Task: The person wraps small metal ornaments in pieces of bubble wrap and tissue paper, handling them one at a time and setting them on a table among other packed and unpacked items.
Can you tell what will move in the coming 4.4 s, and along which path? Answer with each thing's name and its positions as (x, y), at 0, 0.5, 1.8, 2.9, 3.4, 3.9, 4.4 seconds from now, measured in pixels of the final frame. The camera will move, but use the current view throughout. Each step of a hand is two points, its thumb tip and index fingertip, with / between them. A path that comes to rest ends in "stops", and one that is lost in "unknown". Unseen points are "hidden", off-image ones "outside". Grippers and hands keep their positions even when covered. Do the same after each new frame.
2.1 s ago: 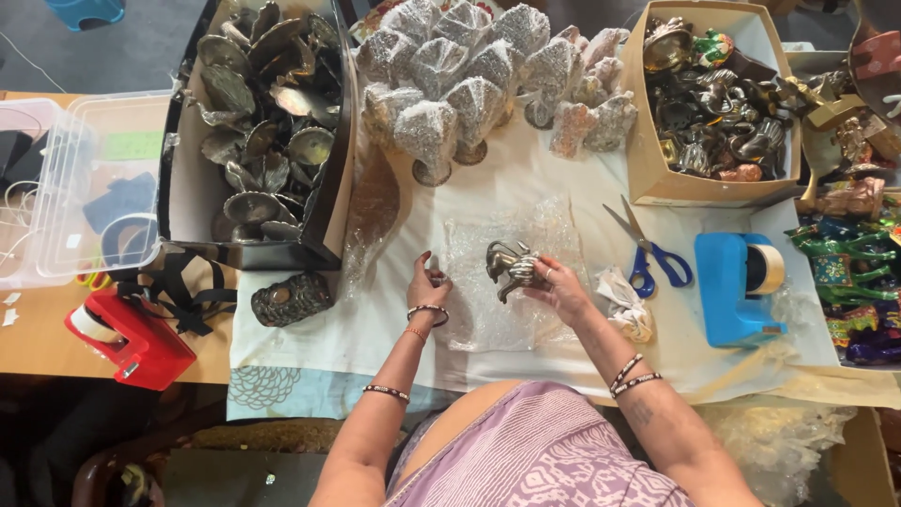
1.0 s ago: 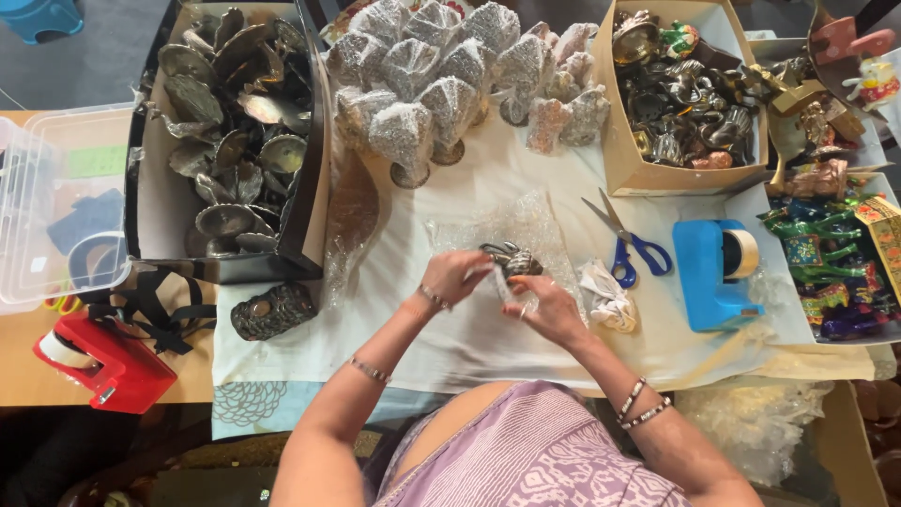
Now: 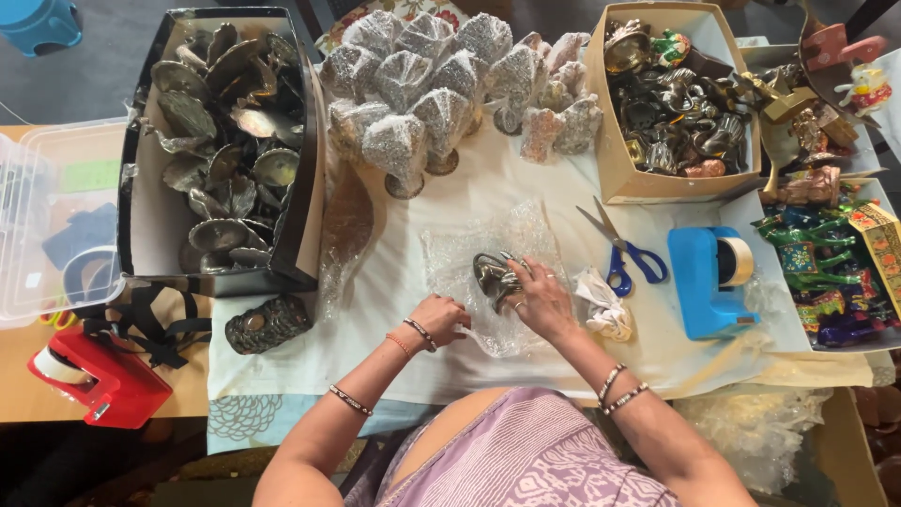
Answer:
left hand: (464, 339)/(465, 328) (471, 326)/(468, 324) (500, 290)/(504, 269) (485, 281)/(487, 274) (439, 254)/(395, 256) (508, 290)/(517, 273) (521, 311)/(520, 280)
right hand: (509, 302)/(511, 260) (508, 296)/(499, 266) (513, 288)/(512, 271) (509, 295)/(500, 285) (515, 301)/(502, 287) (520, 308)/(516, 298) (527, 293)/(528, 270)

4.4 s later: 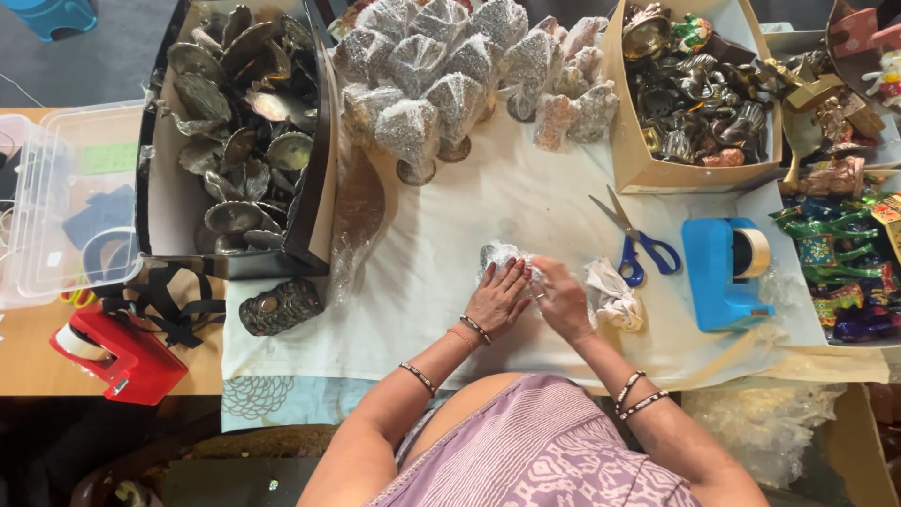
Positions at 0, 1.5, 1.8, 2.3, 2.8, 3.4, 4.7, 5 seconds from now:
small metal figurine: (501, 263) (508, 262) (500, 266) (501, 274) (500, 270) (502, 269) (515, 274) (522, 263)
left hand: (527, 301)/(526, 270) (510, 278)/(517, 252) (506, 267)/(499, 229) (494, 262)/(503, 248) (483, 293)/(490, 273) (505, 265)/(504, 240) (511, 274)/(502, 247) (517, 266)/(513, 238)
right hand: (533, 282)/(534, 260) (525, 261)/(528, 265) (517, 248)/(512, 257) (520, 269)/(517, 259) (516, 274)/(512, 265) (520, 271)/(513, 266) (520, 273)/(530, 263) (527, 260)/(535, 240)

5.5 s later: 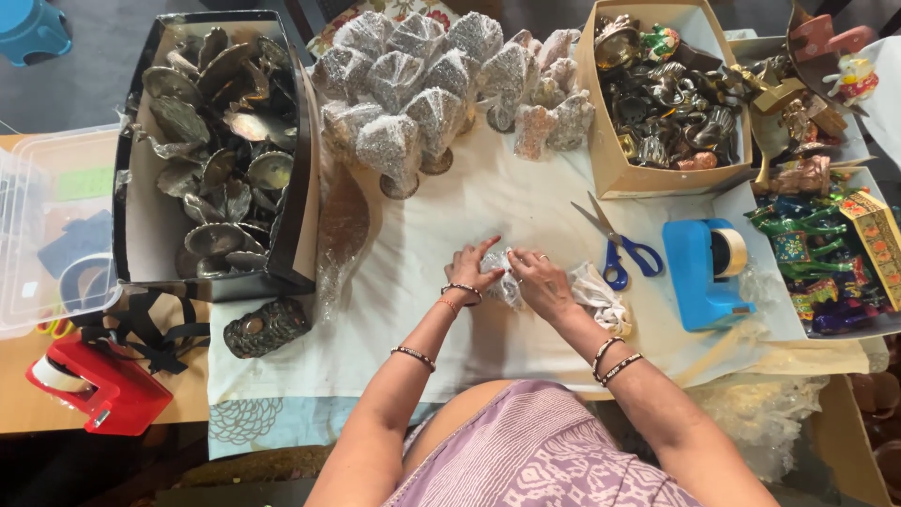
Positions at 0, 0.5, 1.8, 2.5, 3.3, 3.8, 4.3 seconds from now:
left hand: (504, 273)/(498, 238) (503, 273)/(507, 253) (500, 274)/(496, 269) stops
right hand: (512, 269)/(508, 252) (513, 277)/(511, 255) (504, 293)/(503, 265) (583, 171)/(647, 123) (559, 220)/(568, 195) (578, 308)/(556, 296) (595, 308)/(586, 290)

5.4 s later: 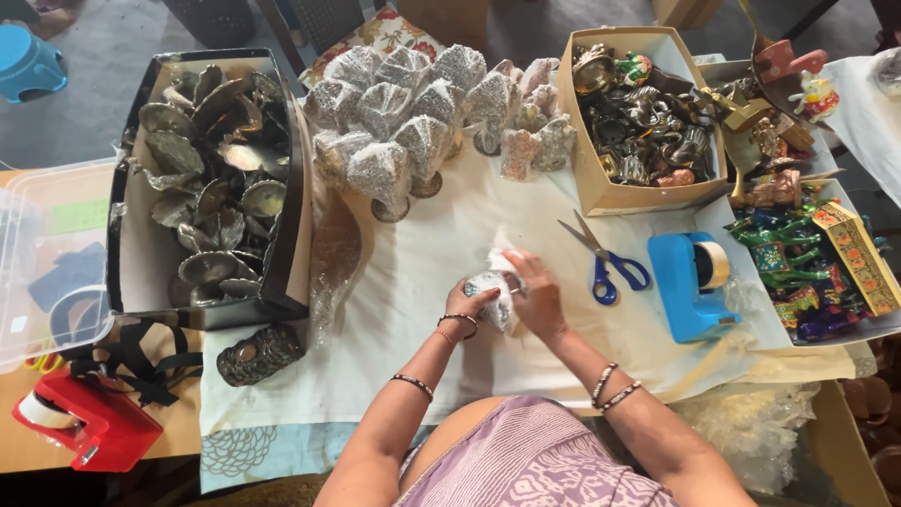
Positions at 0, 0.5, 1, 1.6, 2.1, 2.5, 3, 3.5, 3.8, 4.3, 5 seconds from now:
crumpled white cloth: (504, 261) (490, 275) (520, 290) (488, 267) (524, 286) (500, 259) (539, 276) (519, 261) (537, 277) (477, 266) (526, 267)
right hand: (506, 276)/(505, 256) (487, 280)/(485, 274) (533, 321)/(522, 297) (495, 270)/(494, 267) (537, 318)/(531, 294) (515, 278)/(509, 258) (322, 487)/(313, 491) (508, 292)/(502, 267) (553, 299)/(541, 287) (487, 275)/(486, 270) (536, 295)/(535, 276)

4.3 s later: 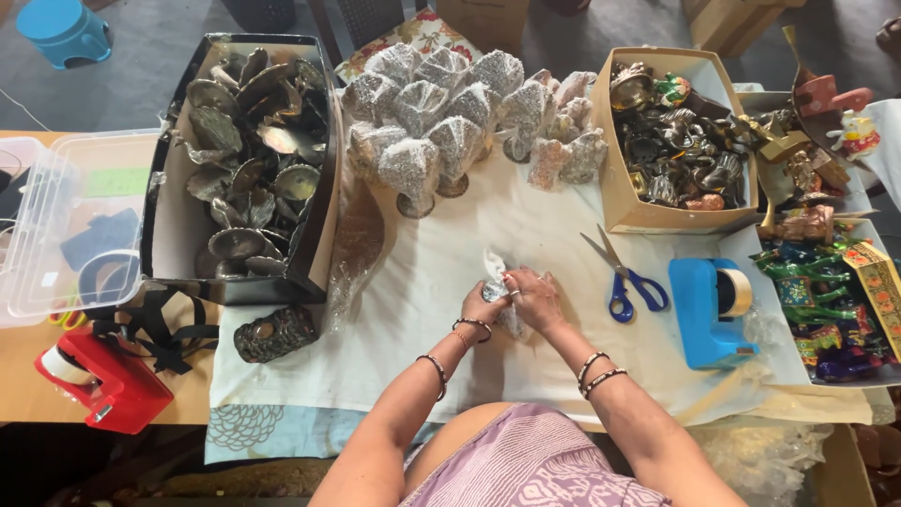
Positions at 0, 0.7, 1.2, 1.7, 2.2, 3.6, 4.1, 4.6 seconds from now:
crumpled white cloth: (497, 269) (547, 275) (504, 270) (568, 300) (596, 324) stops
right hand: (507, 279)/(506, 274) (555, 304)/(556, 285) (518, 276)/(519, 269) (574, 311)/(587, 286) (518, 310)/(518, 283) (653, 313)/(653, 308) (735, 323)/(743, 331) (732, 321)/(727, 325)

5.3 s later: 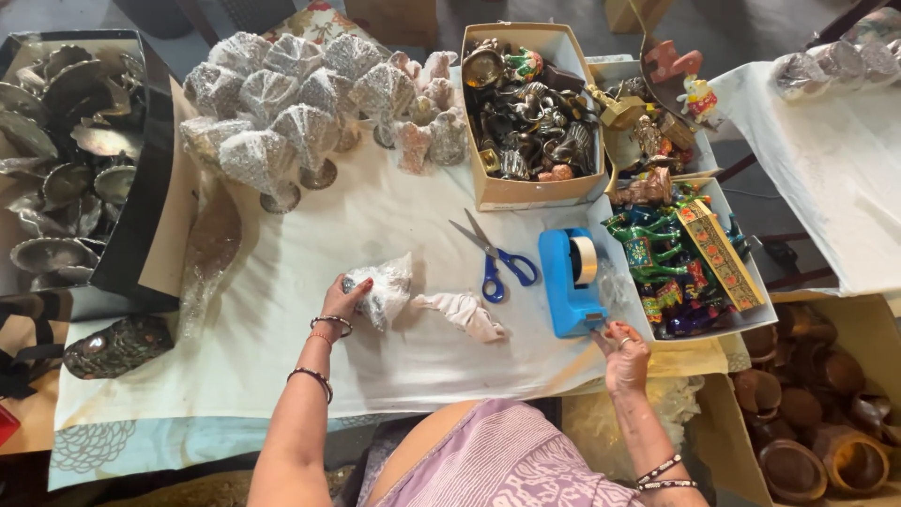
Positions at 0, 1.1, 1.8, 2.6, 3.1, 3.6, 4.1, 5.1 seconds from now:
strip of clear tape: (602, 325) (602, 324) (482, 312) (385, 297) stops
right hand: (618, 326)/(617, 328) (604, 321)/(601, 331) (488, 310)/(481, 302) (367, 282)/(384, 283) (370, 284)/(388, 287) (377, 288)/(389, 292) (371, 286)/(391, 289) (372, 290)/(394, 282)

